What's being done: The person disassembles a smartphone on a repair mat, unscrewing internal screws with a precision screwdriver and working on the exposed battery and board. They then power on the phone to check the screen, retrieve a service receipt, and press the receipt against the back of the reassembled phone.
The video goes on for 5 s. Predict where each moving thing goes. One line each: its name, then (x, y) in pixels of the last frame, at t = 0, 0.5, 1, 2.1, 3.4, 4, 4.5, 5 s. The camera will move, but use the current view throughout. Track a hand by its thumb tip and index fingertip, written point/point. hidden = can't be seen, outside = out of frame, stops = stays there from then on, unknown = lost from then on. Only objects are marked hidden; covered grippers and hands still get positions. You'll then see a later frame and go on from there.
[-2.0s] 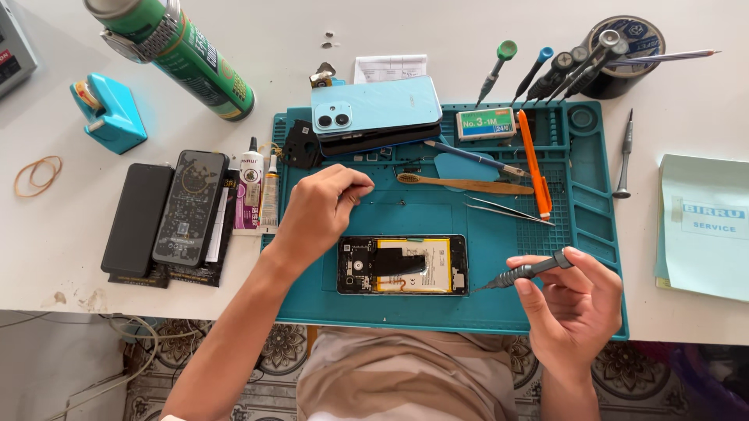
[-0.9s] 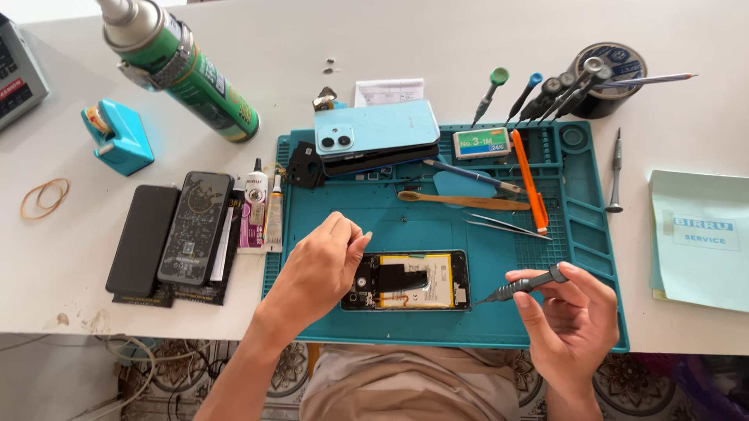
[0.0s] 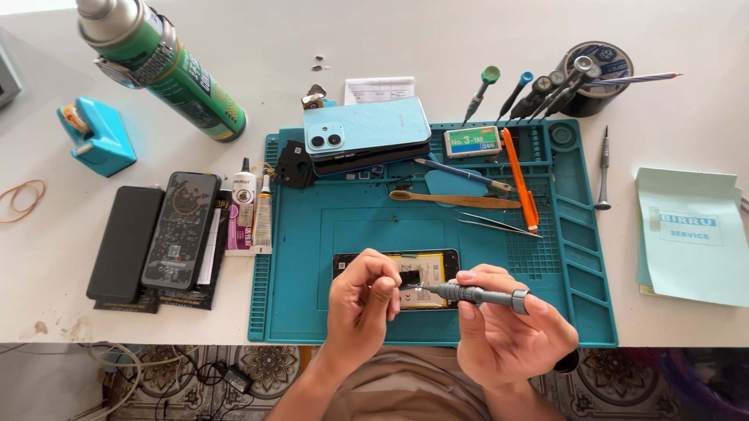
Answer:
gray precision screwdriver with ribbed grip: (470, 295) (447, 301) (443, 296) (445, 293) (472, 251) (465, 260) (455, 256) (453, 257)
left hand: (392, 275)/(395, 285) (379, 267)/(387, 281) (380, 267)/(387, 281) (388, 272)/(398, 280) (452, 316)/(439, 306) (449, 312)/(436, 288) (394, 253)/(394, 238) (392, 224)/(387, 221)
right hand: (467, 303)/(531, 297) (444, 304)/(502, 312) (442, 300)/(501, 310) (446, 299)/(502, 301) (469, 261)/(491, 237) (458, 272)/(469, 253) (454, 267)/(466, 248) (460, 265)/(463, 251)

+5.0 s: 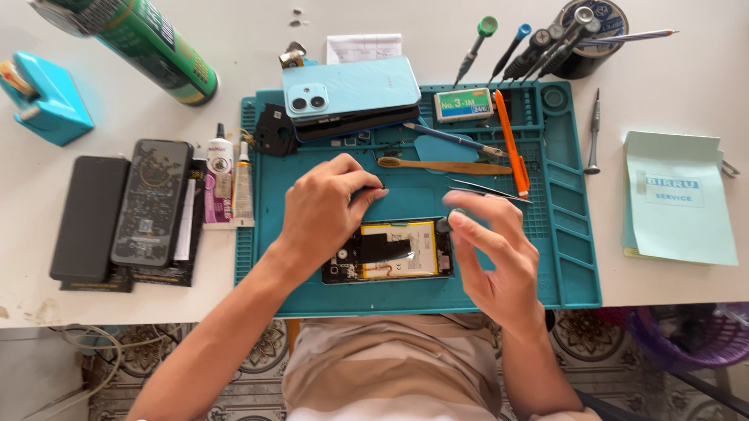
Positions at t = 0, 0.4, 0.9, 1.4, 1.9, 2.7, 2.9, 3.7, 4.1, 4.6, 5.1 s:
gray precision screwdriver with ribbed grip: (445, 225) (444, 229) (446, 227) (451, 228) (460, 234) (447, 254) (444, 255) (500, 260) (482, 254) (475, 280) (460, 283)
left hand: (380, 192)/(375, 190) (382, 185)/(373, 187) (385, 188)/(380, 188) (382, 178)/(368, 183) (381, 209)/(376, 215) (379, 202)/(386, 234) (376, 203)/(385, 232) (411, 264)/(402, 231) (450, 302)/(440, 272) (429, 292)/(402, 312) (429, 293)/(404, 309)
right hand: (451, 233)/(456, 218) (444, 234)/(454, 219) (444, 235)/(457, 220) (443, 234)/(463, 219) (457, 245)/(498, 233) (444, 260)/(503, 275) (444, 261)/(500, 273) (491, 269)/(550, 264) (477, 262)/(513, 253) (467, 284)/(499, 277) (451, 299)/(470, 281)

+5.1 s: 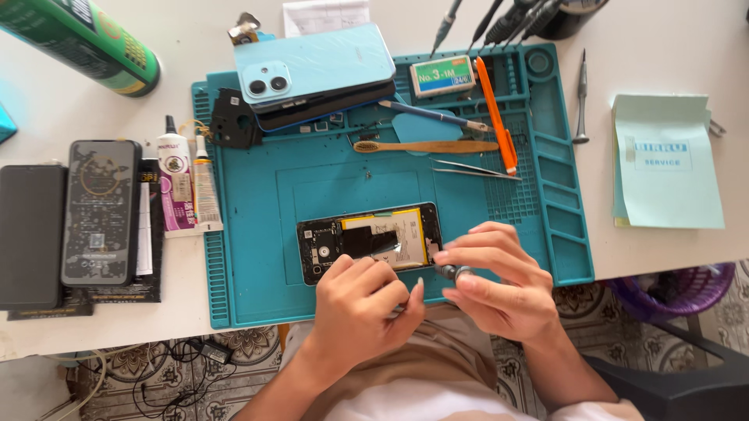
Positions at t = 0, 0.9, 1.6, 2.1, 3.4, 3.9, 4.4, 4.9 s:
gray precision screwdriver with ribbed grip: (452, 272) (449, 266) (445, 264) (451, 264) (432, 269) (488, 228) (466, 220) (458, 224)
left hand: (420, 284)/(395, 304) (363, 169)/(356, 169) (355, 238)/(361, 247) (343, 243)/(358, 255) (358, 240)/(368, 253) (353, 285)/(370, 276) (346, 303)/(356, 312) (344, 301)/(354, 311)
right hand: (443, 288)/(463, 272) (438, 284)/(455, 271) (435, 285)/(445, 270) (447, 286)/(453, 268) (425, 271)/(490, 273) (475, 237)/(530, 225) (453, 231)/(476, 210) (441, 233)/(466, 219)

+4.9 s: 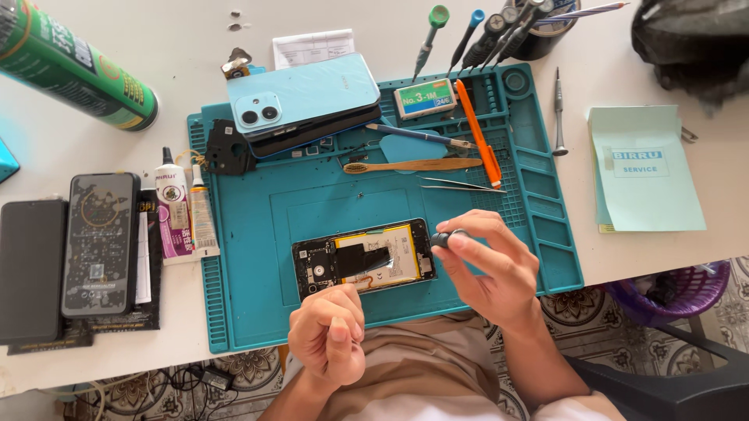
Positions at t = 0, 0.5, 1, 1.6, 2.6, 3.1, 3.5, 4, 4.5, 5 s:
gray precision screwdriver with ribbed grip: (447, 239) (440, 239) (442, 240) (447, 236) (467, 272) (420, 271) stops
left hand: (340, 319)/(351, 329) (341, 318)/(352, 327) (343, 312)/(353, 323) (348, 193)/(350, 188) (329, 239)/(346, 251) (335, 238)/(353, 254) (334, 241)/(352, 255) (334, 243)/(352, 259) stops
right hand: (432, 248)/(454, 233) (434, 253)/(442, 235) (439, 251)/(448, 234) (437, 254)/(455, 236) (453, 275)/(524, 273) (413, 272)/(478, 279) (410, 273)/(467, 279) (415, 272)/(480, 281) stops

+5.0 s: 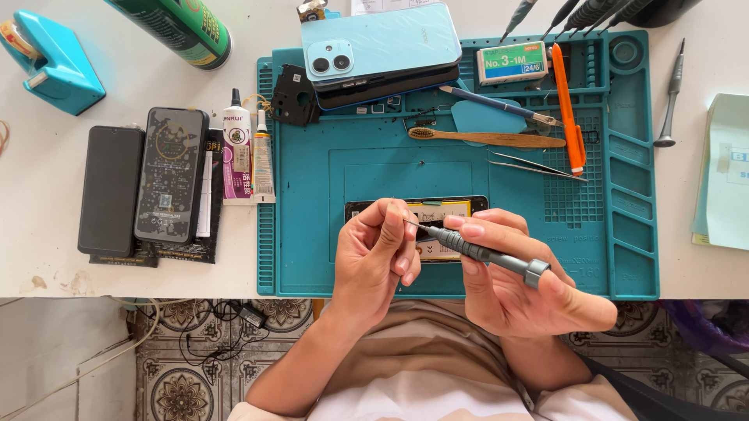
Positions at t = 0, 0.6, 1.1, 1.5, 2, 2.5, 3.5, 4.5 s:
gray precision screwdriver with ribbed grip: (482, 254) (478, 259) (486, 259) (483, 262) (478, 260) (479, 261) (510, 194) (501, 191)
left hand: (389, 211)/(406, 229) (398, 225)/(407, 238) (382, 213)/(405, 227) (377, 217)/(394, 237) (379, 215)/(399, 238) (381, 220)/(400, 238) (443, 267)/(440, 250) (439, 264)/(436, 255)
right hand: (472, 254)/(548, 272) (467, 261)/(542, 274) (475, 260)/(553, 276) (469, 264)/(548, 281) (467, 262)/(539, 275) (466, 263)/(544, 276) (492, 203)/(528, 187) (478, 210)/(505, 189)

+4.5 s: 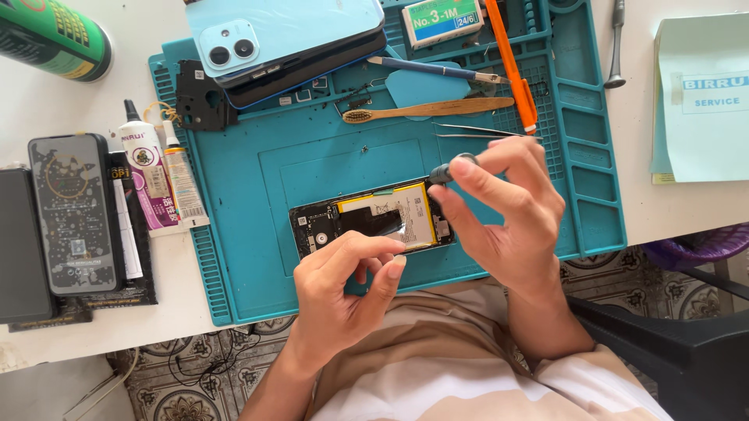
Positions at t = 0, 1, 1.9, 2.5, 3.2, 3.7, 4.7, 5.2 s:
gray precision screwdriver with ribbed grip: (452, 171) (445, 172) (491, 174) (453, 229) (447, 233) (507, 218) (487, 207) (471, 221)
left hand: (402, 257)/(397, 248) (363, 171)/(360, 148) (360, 187)/(347, 188) (351, 193)/(372, 219) (362, 205)/(376, 218) (413, 255)/(396, 232) (389, 244)/(394, 232) (431, 248)/(418, 236)
right hand: (432, 193)/(454, 170) (442, 182)/(459, 164) (478, 183)/(540, 165) (451, 230)/(528, 243) (442, 235)/(517, 243) (500, 223)/(555, 208) (484, 216)/(516, 198) (478, 232)/(530, 201)

